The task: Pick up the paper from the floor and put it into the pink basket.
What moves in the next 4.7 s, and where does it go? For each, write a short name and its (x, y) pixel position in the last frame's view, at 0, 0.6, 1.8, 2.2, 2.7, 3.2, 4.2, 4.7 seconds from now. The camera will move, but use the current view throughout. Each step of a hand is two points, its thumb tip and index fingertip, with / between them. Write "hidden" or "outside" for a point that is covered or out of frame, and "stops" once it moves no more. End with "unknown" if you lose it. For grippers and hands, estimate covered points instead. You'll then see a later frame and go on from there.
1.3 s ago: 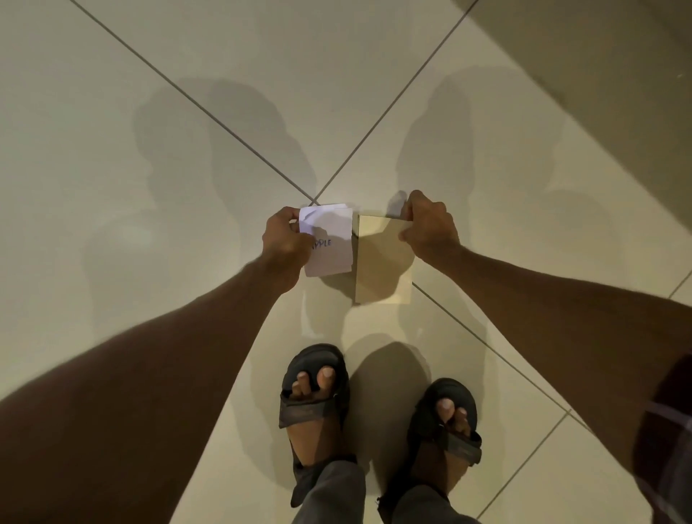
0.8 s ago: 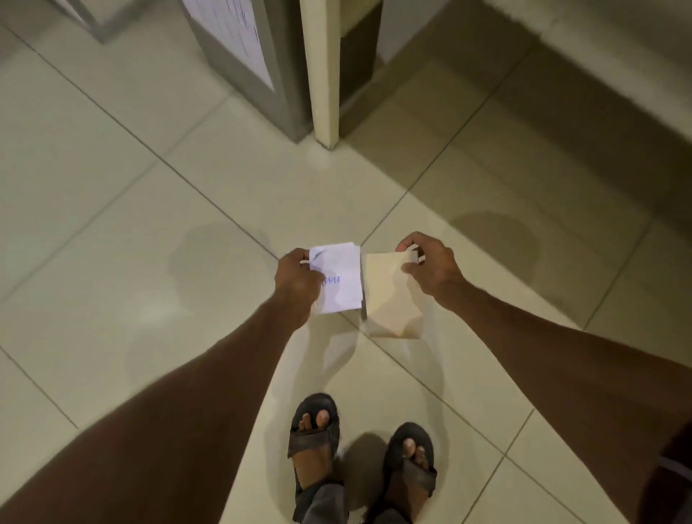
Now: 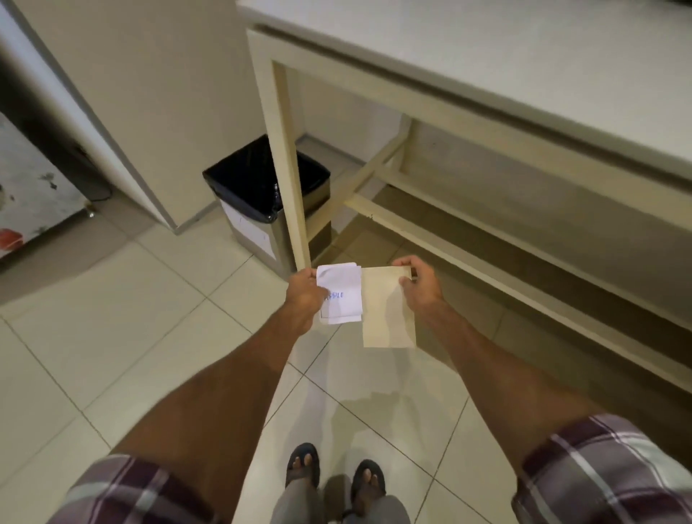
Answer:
tan paper envelope: (388, 307) (521, 369) hidden hidden hidden hidden hidden hidden
white folded paper with blue writing: (339, 293) (453, 318) outside outside hidden hidden hidden hidden
left hand: (330, 291)/(325, 277) (433, 311)/(441, 291) outside outside outside outside outside outside
right hand: (408, 282)/(395, 268) (556, 349)/(549, 321) outside unknown

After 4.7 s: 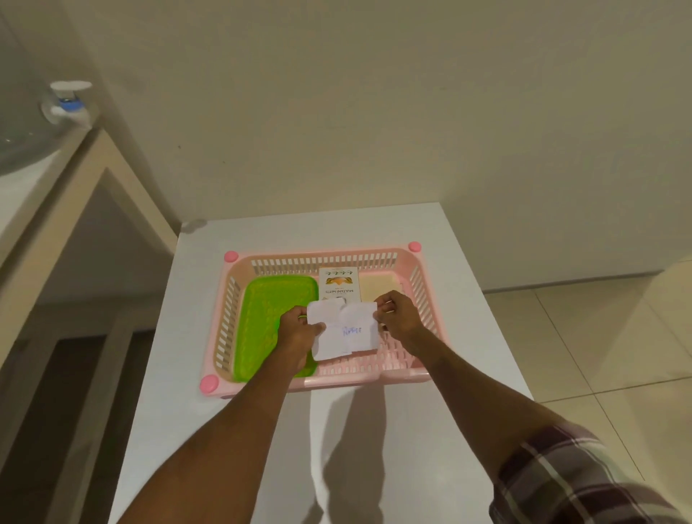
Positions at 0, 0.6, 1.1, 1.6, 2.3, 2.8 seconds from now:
white folded paper with blue writing: (359, 327) (392, 348) (391, 349) (383, 345) (402, 343) (402, 343)
white folded paper with faint marks: (325, 328) (311, 336) (323, 333) (322, 337) (346, 345) (342, 348)
left hand: (324, 328)/(315, 318) (306, 335)/(297, 326) (318, 332)/(309, 321) (318, 336)/(309, 327) (307, 331)/(299, 321) (288, 325)/(284, 320)
right hand: (378, 315)/(378, 306) (406, 336)/(409, 323) (399, 341)/(409, 318) (382, 354)/(394, 325) (360, 345)/(361, 335) (351, 337)/(363, 327)

